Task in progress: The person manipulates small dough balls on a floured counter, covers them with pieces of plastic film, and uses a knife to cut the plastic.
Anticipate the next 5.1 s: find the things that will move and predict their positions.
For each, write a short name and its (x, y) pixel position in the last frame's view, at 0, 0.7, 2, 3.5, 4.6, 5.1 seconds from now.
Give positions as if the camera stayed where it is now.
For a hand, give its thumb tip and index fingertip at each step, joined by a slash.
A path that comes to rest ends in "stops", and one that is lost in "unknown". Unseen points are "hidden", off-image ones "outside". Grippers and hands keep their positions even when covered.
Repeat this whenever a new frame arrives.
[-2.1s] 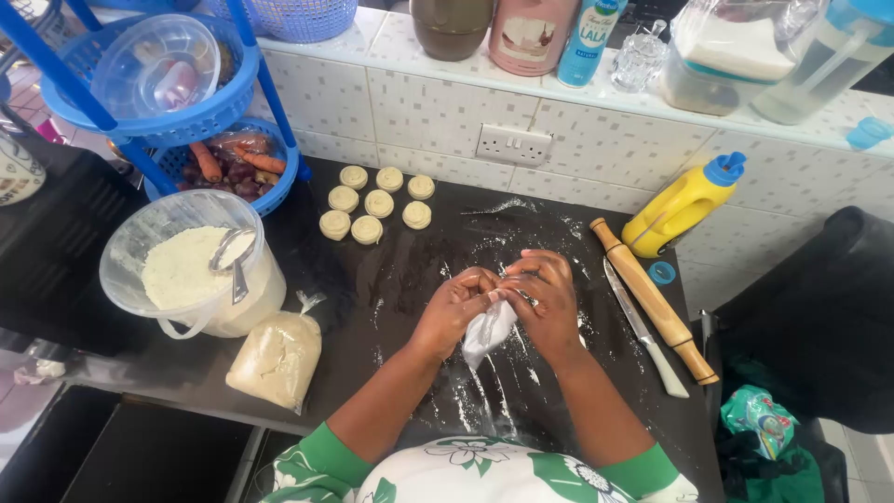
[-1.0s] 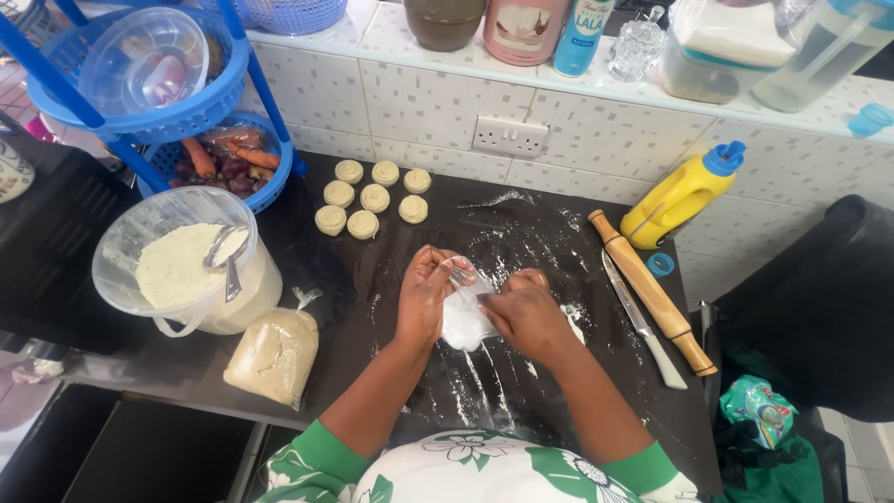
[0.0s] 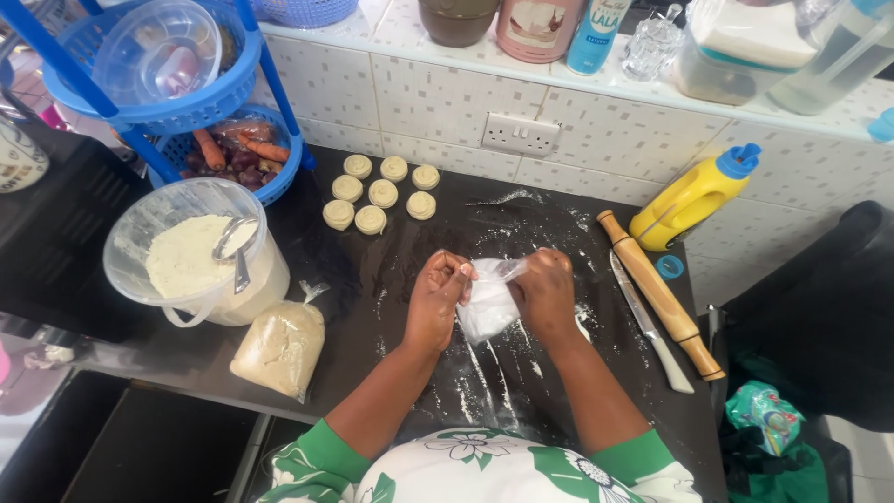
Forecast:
white bundle of plastic bags: (487, 300) (485, 319) (477, 310) (491, 311) (481, 317) (476, 308)
left hand: (467, 266)/(465, 274) (491, 292)/(483, 267) (471, 279)/(469, 262) (499, 290)/(500, 278) (491, 281)/(505, 275) (484, 274)/(498, 268)
right hand: (507, 278)/(504, 270) (499, 279)/(511, 269) (485, 280)/(485, 273) (510, 270)/(514, 270) (485, 303)/(495, 262) (483, 305)/(481, 271)

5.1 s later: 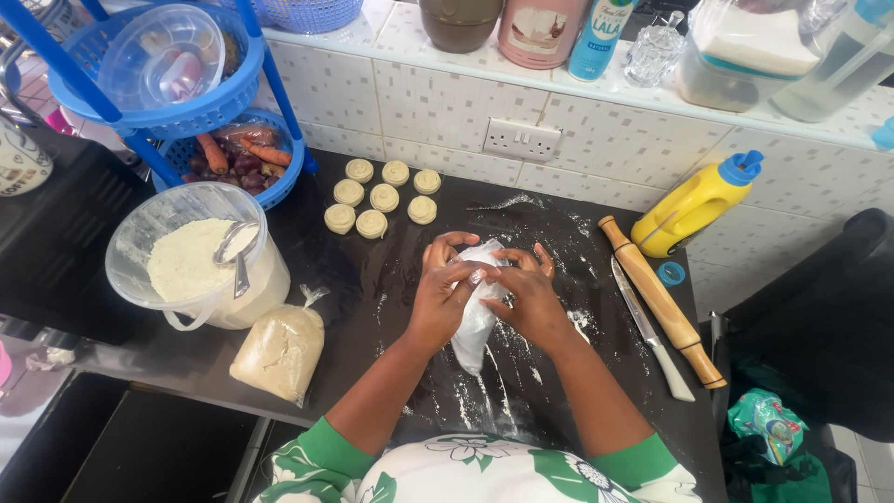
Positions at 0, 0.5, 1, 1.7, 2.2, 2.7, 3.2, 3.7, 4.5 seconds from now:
white bundle of plastic bags: (475, 310) (489, 320) (481, 317) (478, 303) (454, 298) (464, 308) (475, 296) (460, 317) (472, 305)
clear plastic bag: hidden hidden (583, 248) (597, 273) hidden hidden hidden hidden hidden
left hand: (483, 276)/(497, 270) (496, 295)/(495, 260) (484, 289)/(499, 259) (470, 262)/(489, 234) (458, 260)/(482, 236) (458, 268)/(485, 249) (455, 276)/(465, 278) (454, 271)/(468, 269) (456, 275)/(476, 268)
right hand: (483, 306)/(480, 273) (493, 281)/(495, 273) (621, 247)/(627, 223) (516, 315)/(501, 295) (478, 291)/(470, 278) (484, 283)/(475, 269) (489, 272)/(482, 258) (470, 302)/(463, 281) (490, 281)/(481, 266)

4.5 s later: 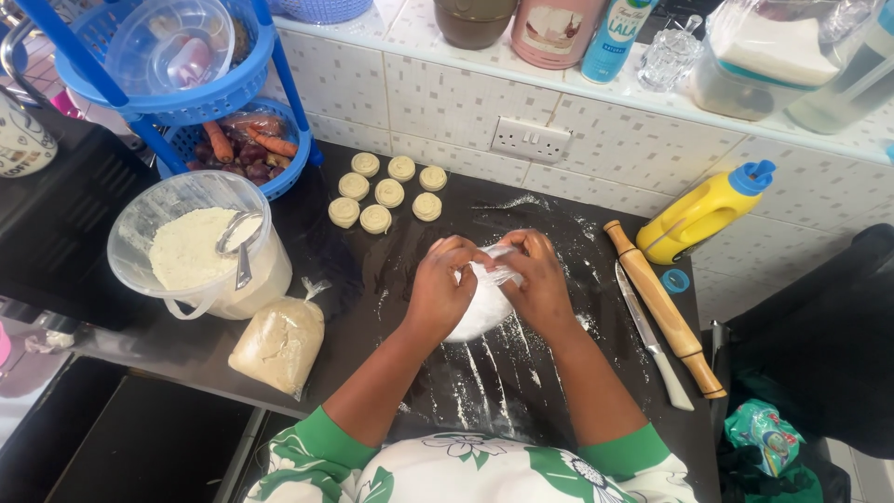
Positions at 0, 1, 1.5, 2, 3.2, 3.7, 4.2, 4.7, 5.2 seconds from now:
white bundle of plastic bags: (482, 303) (479, 300) (472, 309) (468, 302) (490, 310) (488, 319) (495, 318) (470, 295) (472, 289)
clear plastic bag: hidden hidden hidden hidden hidden (532, 273) (559, 261) (666, 242) (550, 238)
left hand: (467, 272)/(488, 266) (462, 271)/(484, 253) (464, 267)/(487, 248) (464, 269)/(484, 251) (494, 292)/(495, 272) (502, 303)/(494, 290) (487, 304)/(492, 289) (472, 274)/(470, 271) (464, 267)/(466, 255)
right hand: (500, 280)/(492, 265) (498, 282)/(487, 263) (477, 288)/(469, 268) (469, 279)/(467, 272) (506, 279)/(499, 268) (540, 256)/(545, 253) (603, 224)/(607, 221) (893, 257)/(871, 277) (599, 267)/(614, 252)

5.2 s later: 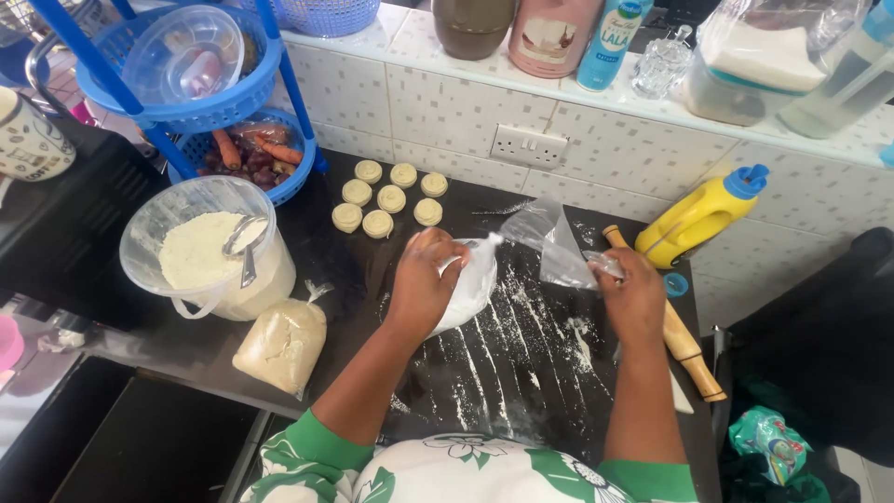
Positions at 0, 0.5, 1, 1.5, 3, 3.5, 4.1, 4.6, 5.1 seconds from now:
white bundle of plastic bags: (468, 286) (481, 315) (474, 303) (364, 385) (194, 56) stops
clear plastic bag: (548, 240) (529, 232) stops
clear plastic bag: (606, 265) (563, 326) (563, 326) (563, 326) (563, 326) (563, 326) (558, 304) (544, 300) (542, 314)
left hand: (461, 266)/(463, 254) (465, 282)/(487, 269) (456, 324)/(478, 313) (363, 329)/(374, 314) (241, 162)/(228, 131) (409, 271)/(408, 232) (533, 301)/(534, 291) (517, 299)/(515, 289) (502, 288)/(504, 283)
right hand: (595, 267)/(610, 252) (514, 341)/(511, 312) (453, 342)/(448, 339) (389, 405)/(372, 315) (252, 145)/(234, 98) (413, 252)/(405, 230) (585, 311)/(592, 297) (562, 299)/(568, 287) (552, 294)/(555, 276)

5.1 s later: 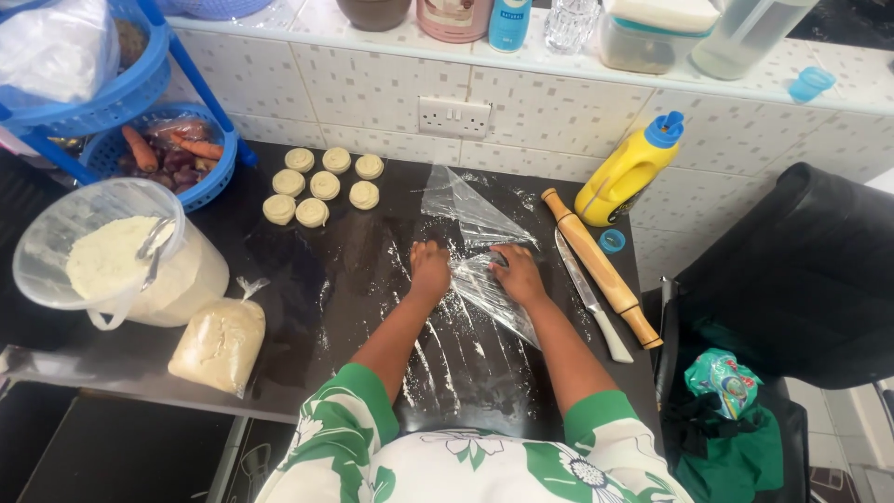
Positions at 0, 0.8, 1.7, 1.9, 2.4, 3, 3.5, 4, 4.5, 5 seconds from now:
clear plastic bag: (485, 286) (510, 272) (468, 298) (472, 299) (461, 297) (471, 320) (495, 323) (486, 307) (469, 289) (472, 276)
left hand: (443, 265)/(446, 260) (468, 250)/(466, 233) (464, 246)/(460, 247) (468, 243)/(450, 258) (456, 233)/(457, 229) (466, 231)/(470, 246) (466, 244)/(479, 258) (447, 232)/(461, 250) (465, 242)/(467, 243) (468, 243)/(473, 245)
right hand: (489, 265)/(492, 247) (535, 246)/(534, 229) (484, 260)/(494, 262) (479, 256)/(485, 254) (487, 251)/(483, 233) (445, 287)/(455, 281) (455, 252)/(479, 268) (482, 243)/(487, 234) (483, 251)/(485, 244) (486, 251)/(489, 250)

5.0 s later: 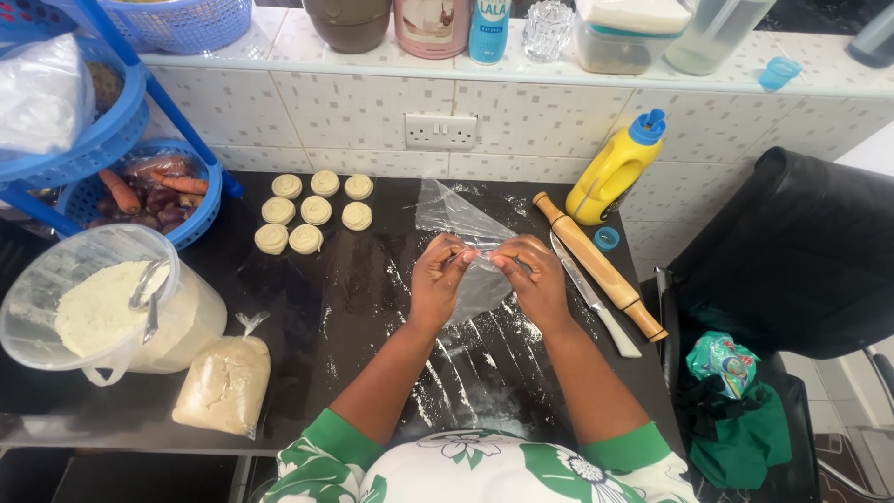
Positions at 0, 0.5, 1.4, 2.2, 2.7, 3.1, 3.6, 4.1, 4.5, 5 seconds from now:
clear plastic bag: (479, 285) (475, 289) (476, 303) (479, 310) (481, 313) (484, 316) (475, 325) (490, 287) (510, 260) (476, 238)
left hand: (473, 253)/(477, 255) (465, 249)/(470, 253) (482, 262)/(474, 266) (479, 260)/(473, 267) (484, 270)/(484, 269) (492, 271)/(482, 276) (489, 278)/(487, 278) (489, 295)/(478, 269) (460, 280)/(461, 284) (439, 263)/(444, 272)
right hand: (492, 259)/(494, 258) (497, 264)/(498, 244) (480, 273)/(488, 266) (491, 265)/(490, 269) (480, 281)/(499, 277) (485, 281)/(497, 280) (492, 281)/(504, 280) (522, 255)/(524, 257) (566, 218)/(587, 202) (468, 305)/(471, 277)

